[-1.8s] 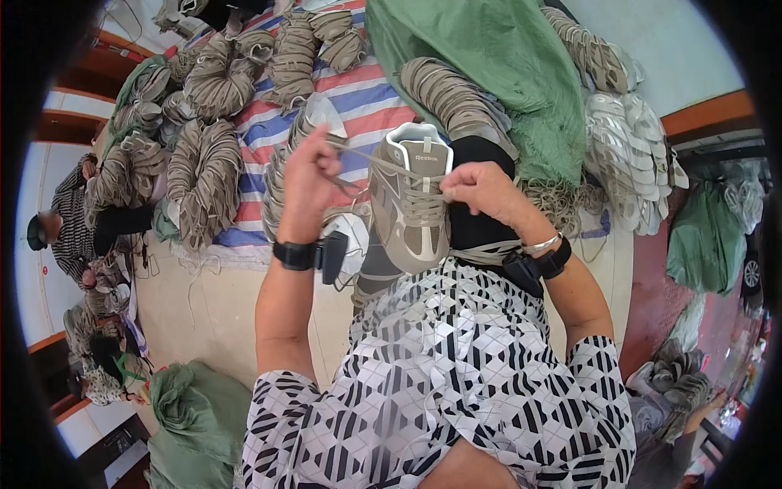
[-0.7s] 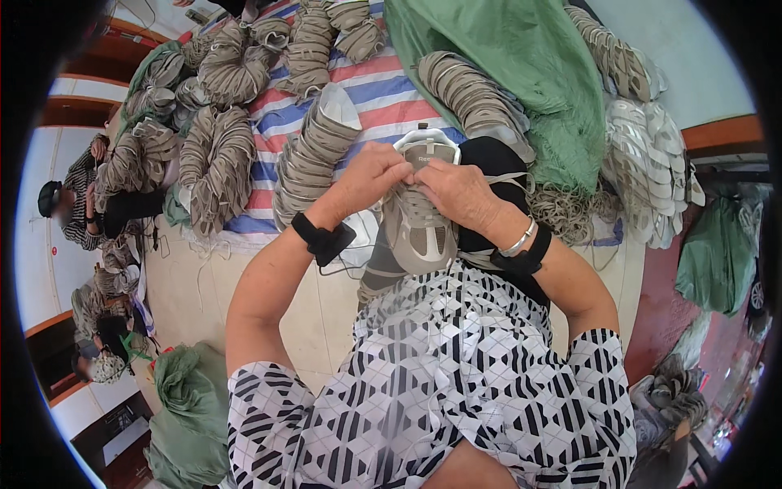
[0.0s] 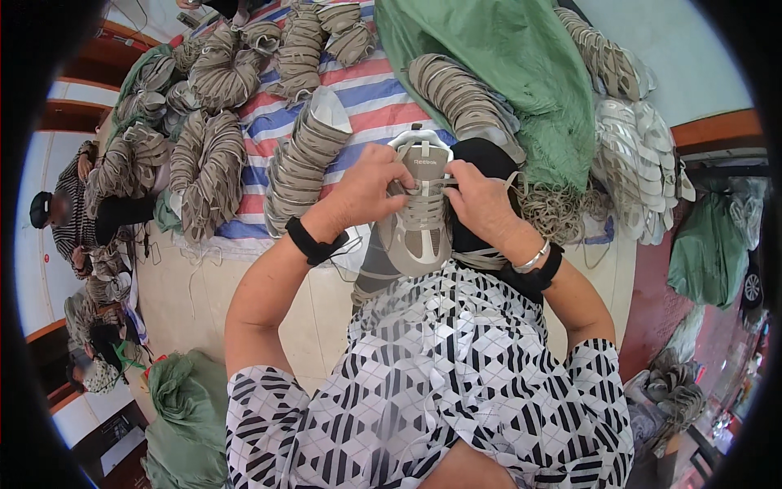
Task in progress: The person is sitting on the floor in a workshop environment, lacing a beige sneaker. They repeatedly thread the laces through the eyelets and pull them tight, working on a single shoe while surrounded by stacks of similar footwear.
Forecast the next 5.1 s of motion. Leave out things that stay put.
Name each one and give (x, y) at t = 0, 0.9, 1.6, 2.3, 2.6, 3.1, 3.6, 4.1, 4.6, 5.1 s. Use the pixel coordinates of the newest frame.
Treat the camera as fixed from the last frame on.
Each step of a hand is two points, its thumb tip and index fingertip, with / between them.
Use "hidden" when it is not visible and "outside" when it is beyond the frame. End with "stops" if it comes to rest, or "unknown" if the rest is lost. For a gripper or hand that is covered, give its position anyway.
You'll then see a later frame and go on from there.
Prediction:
left hand: (402, 194)/(405, 184) (415, 182)/(404, 178) (396, 194)/(399, 186) (154, 274)/(161, 276) (304, 184)/(300, 160) (388, 207)/(390, 209) (394, 190)/(387, 204) (397, 182)/(380, 193) stops
right hand: (450, 190)/(452, 175) (438, 187)/(441, 202) (461, 178)/(468, 174) (619, 233)/(614, 223) (574, 199)/(569, 197) (463, 167)/(461, 159) (471, 161)/(467, 158) (453, 189)/(456, 191) (447, 186)/(451, 190) (450, 188)/(450, 197)

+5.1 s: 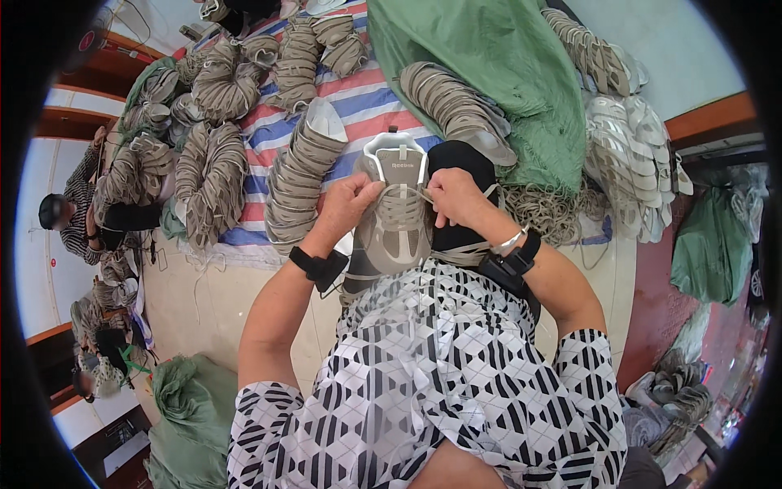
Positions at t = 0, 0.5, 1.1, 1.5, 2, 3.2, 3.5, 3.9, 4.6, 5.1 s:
beige shoelace: (401, 202) (401, 202) (406, 206) (406, 201) (405, 201) (420, 189) (426, 187) (398, 203) (398, 208) (410, 197)
left hand: (380, 187)/(367, 199) (379, 188)/(378, 167) (388, 192)/(386, 180) (381, 187)/(391, 175) (379, 190)/(390, 173) (419, 209)/(416, 200) (398, 168)/(396, 157) (369, 190)/(373, 179) (366, 191)/(368, 185) (400, 190)/(390, 183)
right hand: (433, 190)/(433, 199) (433, 189)/(428, 178) (441, 188)/(434, 186) (447, 190)/(438, 185) (446, 187)/(436, 186) (502, 70)/(485, 65) (595, 83)/(580, 75) (395, 166)/(396, 163) (399, 172)/(397, 168) (474, 137)/(467, 145)

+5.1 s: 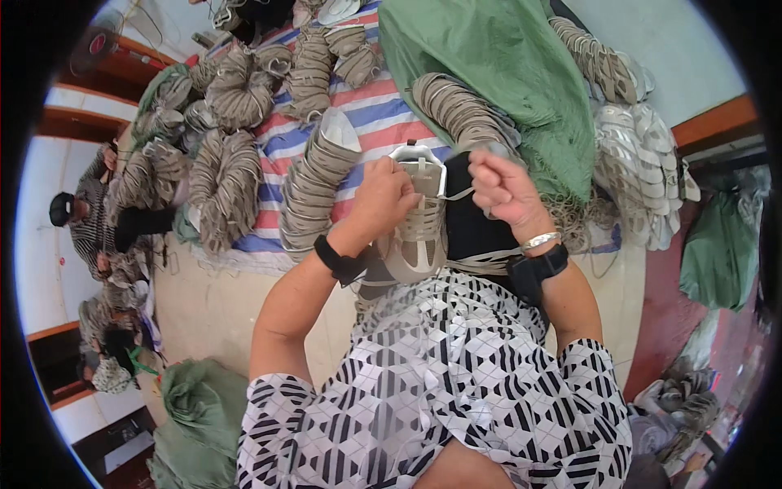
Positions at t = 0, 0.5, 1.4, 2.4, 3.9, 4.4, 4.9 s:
beige shoelace: (425, 208) (455, 192) (413, 200) stops
left hand: (415, 202)/(405, 194) (447, 167)/(446, 162) (312, 165)/(321, 170) (394, 207)/(394, 195) (381, 187)/(381, 188) (401, 207)/(402, 196) (357, 183)/(378, 207)
right hand: (487, 150)/(481, 157) (737, 144)/(740, 161) (489, 178)/(487, 180) (449, 153)/(444, 153) (525, 176)/(524, 171) (453, 176)/(450, 172) (464, 175)/(461, 176)

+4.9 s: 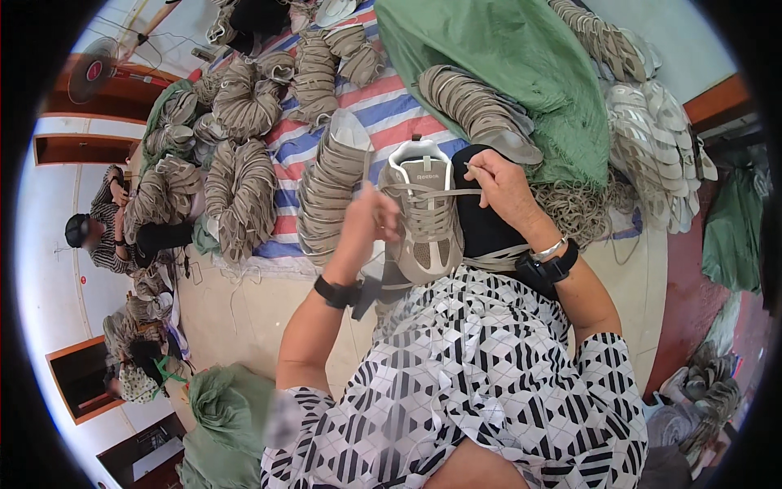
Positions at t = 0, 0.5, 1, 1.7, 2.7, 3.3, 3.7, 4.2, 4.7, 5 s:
beige sneaker upper: (423, 213) (423, 213) (423, 213) (423, 213) (403, 220) (405, 225) (417, 222) (416, 219) (422, 221) (423, 215)
beige shoelace: (428, 204) (432, 205) (428, 204) (418, 213) (422, 214) (421, 217) (431, 215) (422, 213) (394, 220) (413, 202)
left hand: (369, 185)/(392, 207) (415, 205)/(409, 199) (373, 175)/(384, 190) (373, 200)/(380, 207) (389, 201)/(388, 204) (394, 201)/(398, 186) (406, 198)/(410, 189) (397, 150)/(405, 164) (406, 159)/(413, 158) (449, 168)/(466, 169)
right hand: (477, 170)/(474, 170) (461, 182)/(464, 183) (534, 161)/(534, 162) (446, 192)/(449, 195) (454, 188)/(451, 187) (455, 186)/(452, 187) (452, 188)/(457, 184) (455, 85)/(449, 83) (495, 11)/(495, 32) (454, 124)/(433, 164)

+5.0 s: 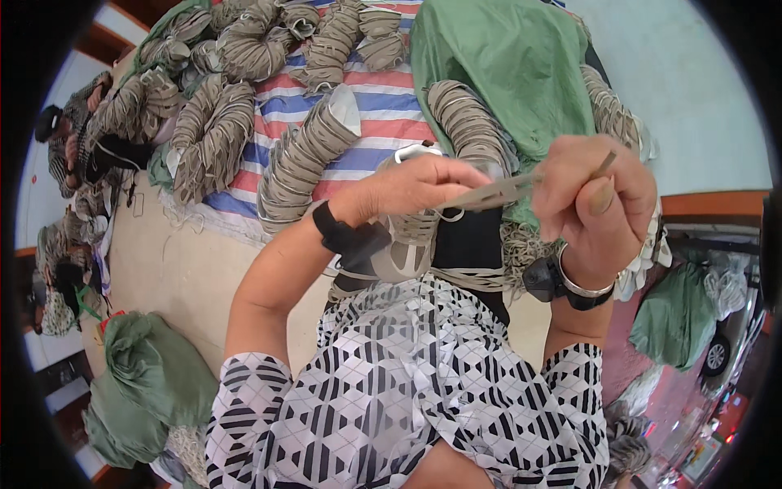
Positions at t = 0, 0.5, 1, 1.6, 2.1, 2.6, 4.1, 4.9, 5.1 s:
beige shoelace: (452, 205) (428, 197) (416, 212) (416, 217) (414, 211) (413, 210) (415, 208) (413, 210) (410, 215)
left hand: (470, 184)/(480, 190) (282, 105)/(311, 101) (404, 200)/(408, 188) (416, 228)/(397, 226) (373, 173)/(388, 175) (337, 156)/(347, 152) (385, 182)/(392, 184) (389, 182)/(389, 191) (391, 184)/(384, 191)
right hand: (604, 183)/(545, 192) (584, 164)/(574, 162) (460, 187)/(457, 186) (453, 203)/(454, 204) (448, 201)/(453, 201) (447, 200)/(450, 195) (471, 137)/(466, 141) (437, 172)/(439, 172) (415, 181)/(416, 180)

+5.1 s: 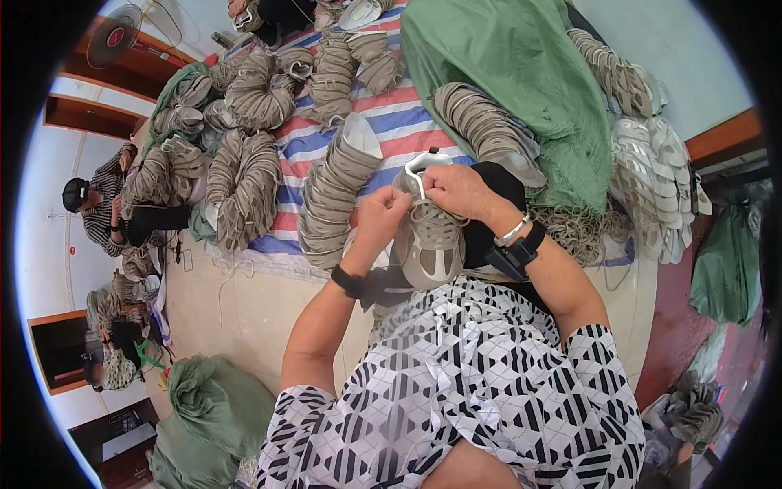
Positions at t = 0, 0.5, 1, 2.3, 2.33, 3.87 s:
beige shoelace: (434, 224) (435, 224) (441, 212) (455, 220) (455, 220) hidden
beige sneaker upper: hidden hidden hidden (379, 239) (375, 240) (417, 214)
left hand: (408, 198)/(405, 206) (409, 195)/(407, 202) (410, 191)/(411, 207) (356, 239)/(368, 235) (350, 244)/(362, 237) (378, 153)/(397, 158)
right hand: (429, 191)/(431, 189) (427, 195)/(421, 193) (494, 163)/(498, 161) (483, 189)/(472, 175) (482, 189)/(471, 175) (453, 180)/(453, 162)

